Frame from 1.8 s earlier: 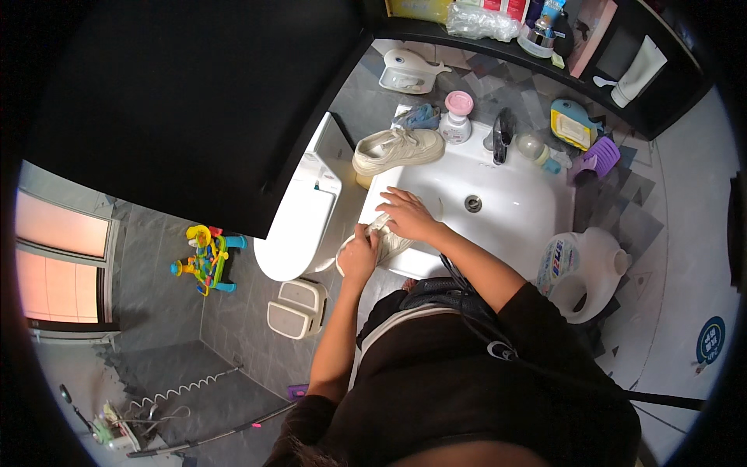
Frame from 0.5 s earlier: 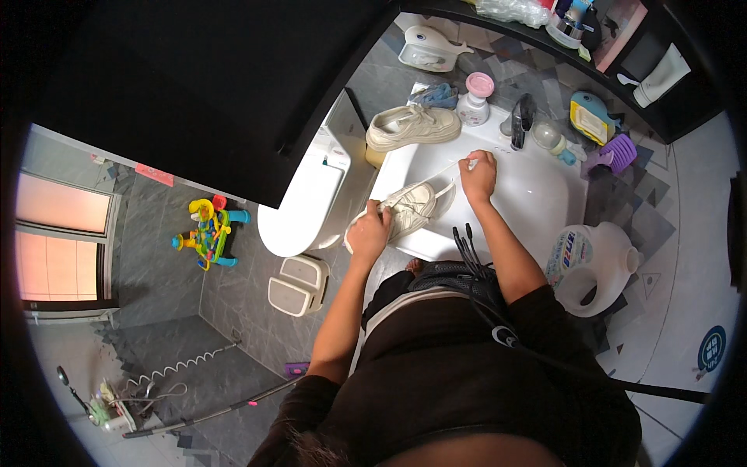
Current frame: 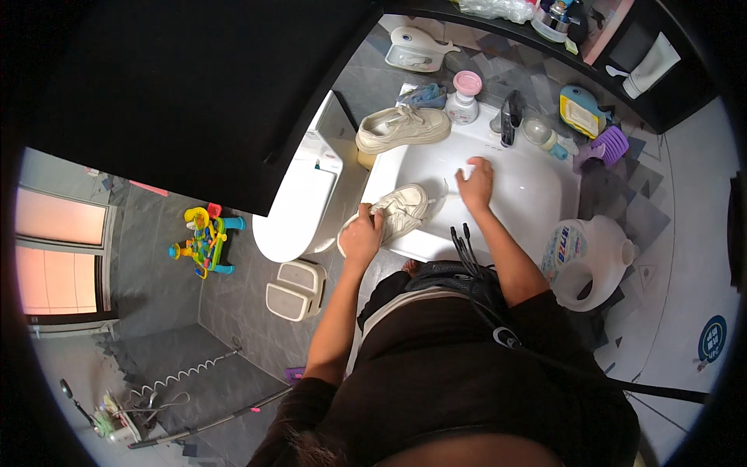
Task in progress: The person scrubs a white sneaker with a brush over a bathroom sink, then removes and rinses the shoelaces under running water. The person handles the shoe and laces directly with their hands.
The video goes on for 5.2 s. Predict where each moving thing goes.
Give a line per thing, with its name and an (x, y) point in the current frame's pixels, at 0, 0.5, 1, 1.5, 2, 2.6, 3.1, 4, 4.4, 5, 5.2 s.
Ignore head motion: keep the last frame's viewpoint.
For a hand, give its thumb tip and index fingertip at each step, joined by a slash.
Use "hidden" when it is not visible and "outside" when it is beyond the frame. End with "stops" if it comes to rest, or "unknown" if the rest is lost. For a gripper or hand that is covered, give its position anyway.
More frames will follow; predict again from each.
white shoelace: (411, 208) (407, 212) (403, 215) (407, 216) (417, 207) (411, 213) (420, 200) (444, 190) (412, 215) (447, 186) (439, 205)
right hand: (458, 172)/(469, 165) (399, 209)/(398, 209) (406, 209)/(404, 206) (413, 218)/(415, 210) (419, 197)/(422, 194) (413, 208)/(414, 206) (431, 188)/(432, 180) (471, 167)/(476, 164) (415, 215)/(413, 208) (458, 164)/(460, 162) (445, 176)/(449, 178)

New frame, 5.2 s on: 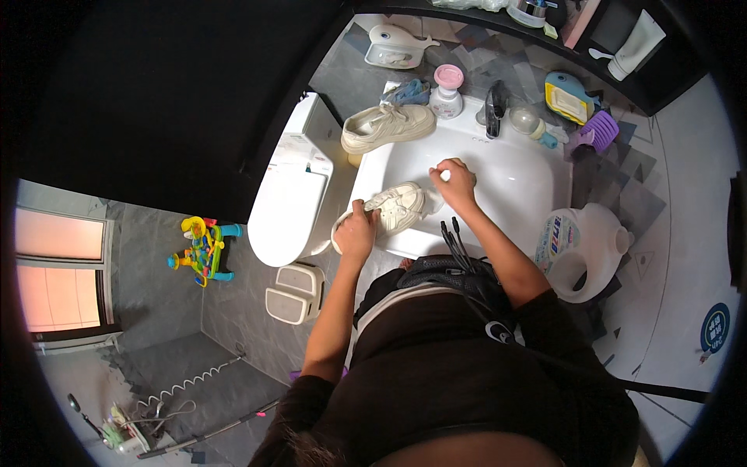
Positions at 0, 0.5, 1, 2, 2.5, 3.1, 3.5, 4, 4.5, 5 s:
white shoelace: (427, 202) (416, 206) (400, 215) (402, 207) (432, 188) (395, 204) (431, 182) (394, 209) (407, 200) (404, 210)
right hand: (432, 172)/(437, 174) (388, 205)/(391, 199) (392, 201)/(395, 205) (403, 193)/(412, 187) (479, 163)/(486, 160) (403, 185)/(402, 184) (478, 151)/(481, 150) (394, 198)/(387, 193) (415, 188)/(413, 184) (415, 202)/(415, 200)

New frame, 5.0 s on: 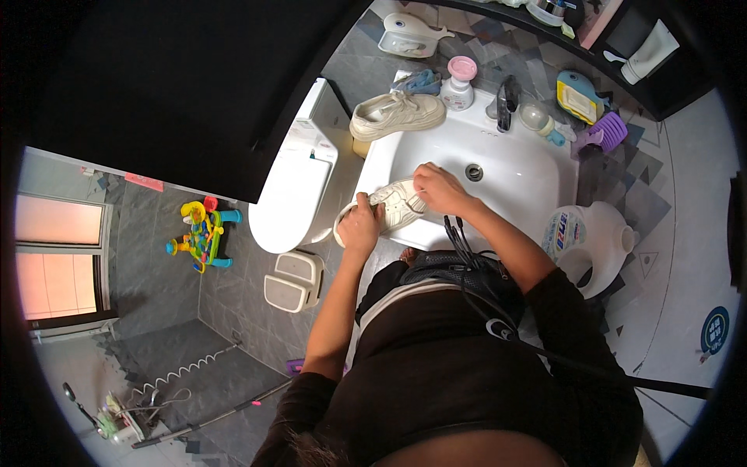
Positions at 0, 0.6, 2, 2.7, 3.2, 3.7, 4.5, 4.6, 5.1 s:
white sneaker: (389, 208) (388, 208) (382, 206) (372, 193) (376, 176) (389, 117) (382, 120) stops
white sneaker: (397, 116) (397, 116) (397, 116) (395, 115) (428, 125) (421, 190) (387, 211) stops
white shoelace: (413, 198) (467, 175) (542, 152) (498, 176) stops
white shoelace: (402, 105) (402, 105) (402, 105) (402, 105) (402, 105) (402, 105) (388, 205) (392, 202) (395, 201)
left hand: (381, 207)/(364, 199) (381, 208)/(363, 200) (373, 204)/(357, 195) (371, 209)/(353, 184) (373, 182)/(357, 160) (380, 116)/(365, 96) (362, 194)/(361, 194) (364, 192)/(362, 193) (379, 199)/(373, 183)
right hand: (423, 192)/(422, 190) (497, 163)/(500, 158) (616, 127)/(615, 136) (385, 133)/(383, 112) (432, 142)/(439, 135) (418, 206)/(423, 199) (391, 201)/(386, 196) (395, 187)/(388, 181) (401, 182)/(402, 180)

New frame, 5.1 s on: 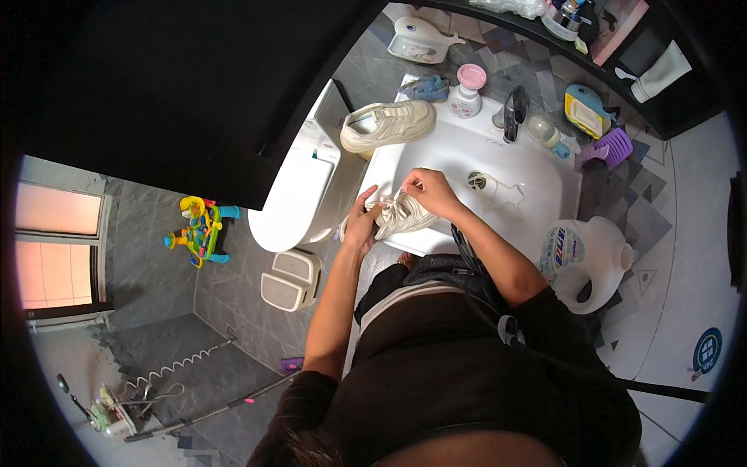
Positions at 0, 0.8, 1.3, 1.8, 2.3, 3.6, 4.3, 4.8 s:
white shoelace: (397, 205) (398, 208) (408, 202) (413, 194) (403, 203) (397, 222) (396, 207) (386, 213)
left hand: (382, 204)/(377, 187) (380, 199)/(379, 191) (381, 199)/(378, 190) (379, 199)/(378, 191) (380, 207)/(376, 190) (368, 204)/(363, 193) (372, 202)/(367, 189) (372, 204)/(368, 189)
right hand: (405, 188)/(405, 186) (395, 208)/(398, 201) (417, 170)/(418, 171) (429, 163)/(429, 170) (409, 184)/(415, 173) (380, 204)/(381, 201) (398, 192)/(400, 187) (381, 202)/(381, 198)

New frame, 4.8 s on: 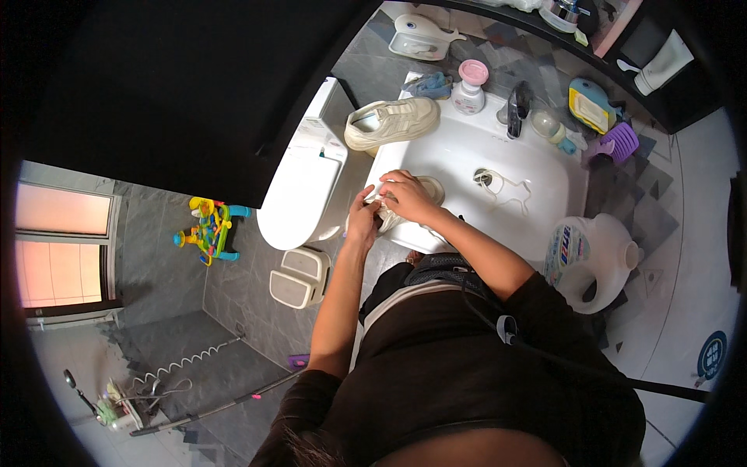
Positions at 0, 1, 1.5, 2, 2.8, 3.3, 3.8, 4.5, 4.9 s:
white shoelace: (390, 211) (393, 207) (397, 204) (409, 207) (398, 212) (396, 211) (397, 206) (393, 208) (398, 202)
left hand: (377, 202)/(373, 187) (381, 199)/(375, 185) (381, 197)/(375, 185) (380, 195)/(376, 184) (391, 216)/(387, 188) (389, 214)/(384, 188) stops
right hand: (385, 200)/(385, 196) (395, 194)/(393, 193) (404, 183)/(403, 182) (447, 168)/(452, 155) (405, 214)/(408, 210) (399, 219)/(395, 207) (404, 209)/(404, 203) (393, 213)/(394, 207) (414, 194)/(416, 194)

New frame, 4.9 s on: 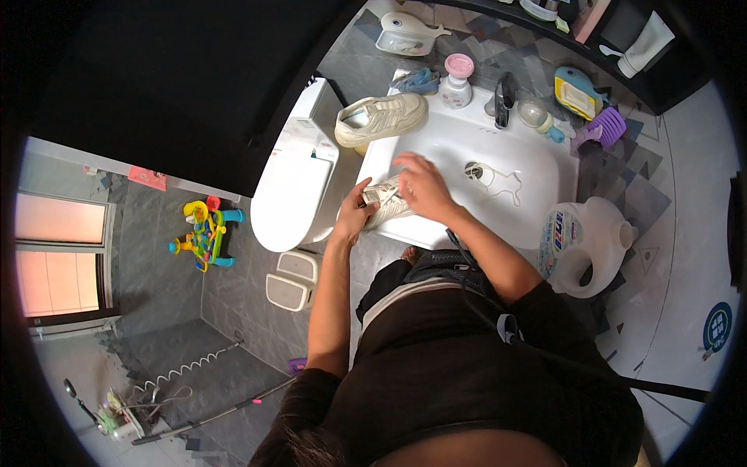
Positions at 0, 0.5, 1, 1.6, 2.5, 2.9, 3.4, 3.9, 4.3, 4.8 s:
white shoelace: (390, 196) (391, 197) (390, 198) (396, 195) (386, 189) (389, 188) (397, 178) (383, 196) (388, 189) (392, 191)
left hand: (378, 206)/(372, 181) (378, 206)/(371, 182) (377, 206)/(370, 182) (376, 196)/(369, 179) stops
right hand: (405, 187)/(407, 186) (396, 195)/(398, 185) (397, 192)/(401, 190) (406, 186)/(414, 183) (393, 179)/(395, 176) (390, 177)/(388, 167) (415, 160)/(418, 157) (381, 189)/(378, 183) (401, 169)/(399, 163) (396, 169)/(392, 159)

